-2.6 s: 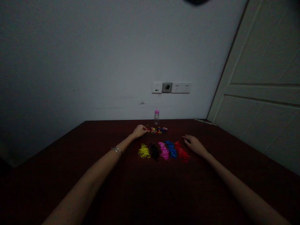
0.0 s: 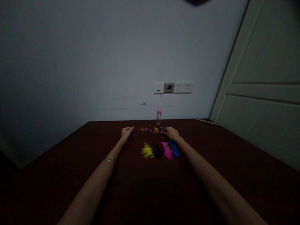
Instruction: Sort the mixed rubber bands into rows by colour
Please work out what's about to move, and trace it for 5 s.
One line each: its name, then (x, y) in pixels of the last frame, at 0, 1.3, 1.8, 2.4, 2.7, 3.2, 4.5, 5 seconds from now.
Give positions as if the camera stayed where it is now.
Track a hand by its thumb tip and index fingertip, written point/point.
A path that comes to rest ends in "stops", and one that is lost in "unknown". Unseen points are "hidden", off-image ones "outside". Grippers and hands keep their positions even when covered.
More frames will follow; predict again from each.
black rubber band: hidden (166, 130) (169, 133) (156, 144) hidden hidden hidden hidden
left hand: (134, 127)/(134, 131) (134, 127)/(134, 131) (135, 127)/(134, 131) (134, 126)/(134, 131) (135, 126)/(134, 131) (135, 127)/(135, 131) (154, 133)/(153, 134) (155, 132)/(155, 133)
right hand: (164, 132)/(164, 132) (167, 131)/(167, 132) (170, 134)/(169, 135) (159, 143)/(158, 145) (151, 147)/(150, 147) (169, 133)/(167, 132) (184, 137)/(182, 134) (184, 137)/(182, 135)

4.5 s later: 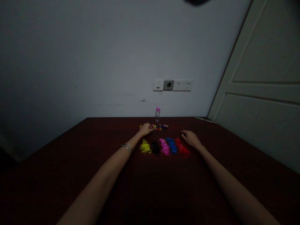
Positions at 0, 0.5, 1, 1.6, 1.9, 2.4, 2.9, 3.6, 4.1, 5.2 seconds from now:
yellow rubber band: hidden (155, 128) (152, 127) (145, 136) hidden hidden hidden hidden hidden hidden
left hand: (152, 131)/(152, 131) (153, 129)/(154, 131) (150, 127)/(151, 127) (143, 135)/(143, 135) (143, 136)/(142, 137) (136, 125)/(137, 130) stops
right hand: (182, 134)/(180, 132) (182, 134)/(180, 132) (182, 134)/(180, 132) (183, 134)/(181, 132) (183, 134)/(181, 133) (183, 134)/(180, 132) (169, 130)/(166, 127) (163, 129)/(162, 129) (163, 128)/(163, 129) (154, 137)/(150, 139)

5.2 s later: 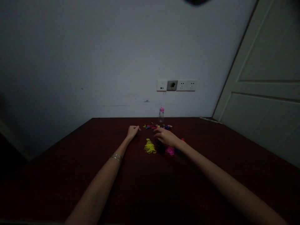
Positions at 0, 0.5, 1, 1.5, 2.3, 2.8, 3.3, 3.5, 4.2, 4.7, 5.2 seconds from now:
yellow rubber band: hidden hidden hidden (145, 126) (146, 123) (147, 140) hidden hidden hidden hidden hidden
left hand: (139, 126)/(141, 131) (139, 126)/(141, 130) (141, 126)/(141, 126) (143, 128)/(143, 128) (144, 123)/(144, 124) (146, 139)/(146, 139) (138, 124)/(137, 128) (134, 123)/(136, 127) stops
right hand: (158, 137)/(154, 139) (187, 134)/(183, 132) (186, 135)/(184, 132) (186, 135)/(183, 132) (186, 135)/(183, 132) (186, 135)/(183, 132) (186, 135)/(183, 132) (186, 135)/(183, 132) (186, 135)/(183, 132) (165, 129)/(163, 126) (157, 129)/(153, 128)

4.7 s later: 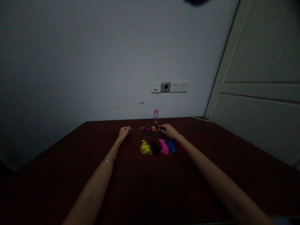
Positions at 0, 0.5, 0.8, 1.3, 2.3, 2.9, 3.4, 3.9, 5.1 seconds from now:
yellow rubber band: hidden hidden hidden hidden hidden hidden hidden (142, 128) (143, 141)
left hand: (130, 127)/(132, 130) (130, 127)/(132, 131) (130, 127)/(132, 131) (130, 127)/(132, 131) (131, 127)/(132, 131) (132, 128)/(133, 131) (142, 131)/(141, 131) (141, 130)/(141, 130) (141, 143)/(142, 144)
right hand: (161, 130)/(159, 128) (152, 130)/(149, 129) (151, 130)/(148, 130) (162, 129)/(158, 125) (182, 134)/(179, 132) stops

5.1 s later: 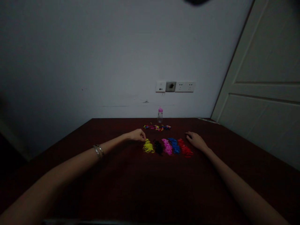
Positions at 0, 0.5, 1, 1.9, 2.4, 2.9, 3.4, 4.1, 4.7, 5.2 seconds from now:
black rubber band: hidden hidden hidden hidden hidden (169, 128) (171, 129) (157, 140) hidden hidden
left hand: (144, 141)/(145, 142) (145, 140)/(146, 141) (138, 124)/(136, 128) (134, 125)/(135, 128) (135, 126)/(135, 129) (135, 126)/(135, 129) (134, 126)/(135, 129) (135, 126)/(135, 129) (136, 126)/(136, 130) (144, 126)/(142, 128)
right hand: (187, 136)/(185, 134) (187, 136)/(185, 134) (187, 136)/(185, 134) (175, 131)/(174, 131) (171, 130)/(170, 130) (171, 129)/(171, 130) (172, 130)/(172, 131) (159, 138)/(158, 140) (185, 134)/(185, 131) (186, 135)/(186, 132)

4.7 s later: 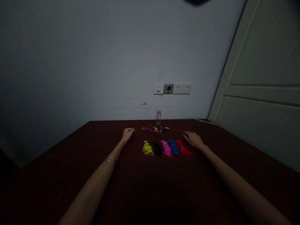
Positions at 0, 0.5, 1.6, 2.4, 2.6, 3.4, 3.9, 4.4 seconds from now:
yellow rubber band: hidden hidden (156, 130) (146, 141) hidden hidden hidden hidden
left hand: (135, 128)/(135, 132) (142, 128)/(141, 130) (155, 131)/(155, 132) (144, 140)/(144, 140) (145, 134)/(143, 135) (135, 124)/(136, 130) stops
right hand: (184, 135)/(184, 132) (185, 136)/(184, 133) (185, 136)/(184, 133) (185, 136)/(184, 133) (185, 136)/(184, 133) (187, 136)/(185, 133) (171, 132)/(168, 132) (159, 133)/(160, 134)

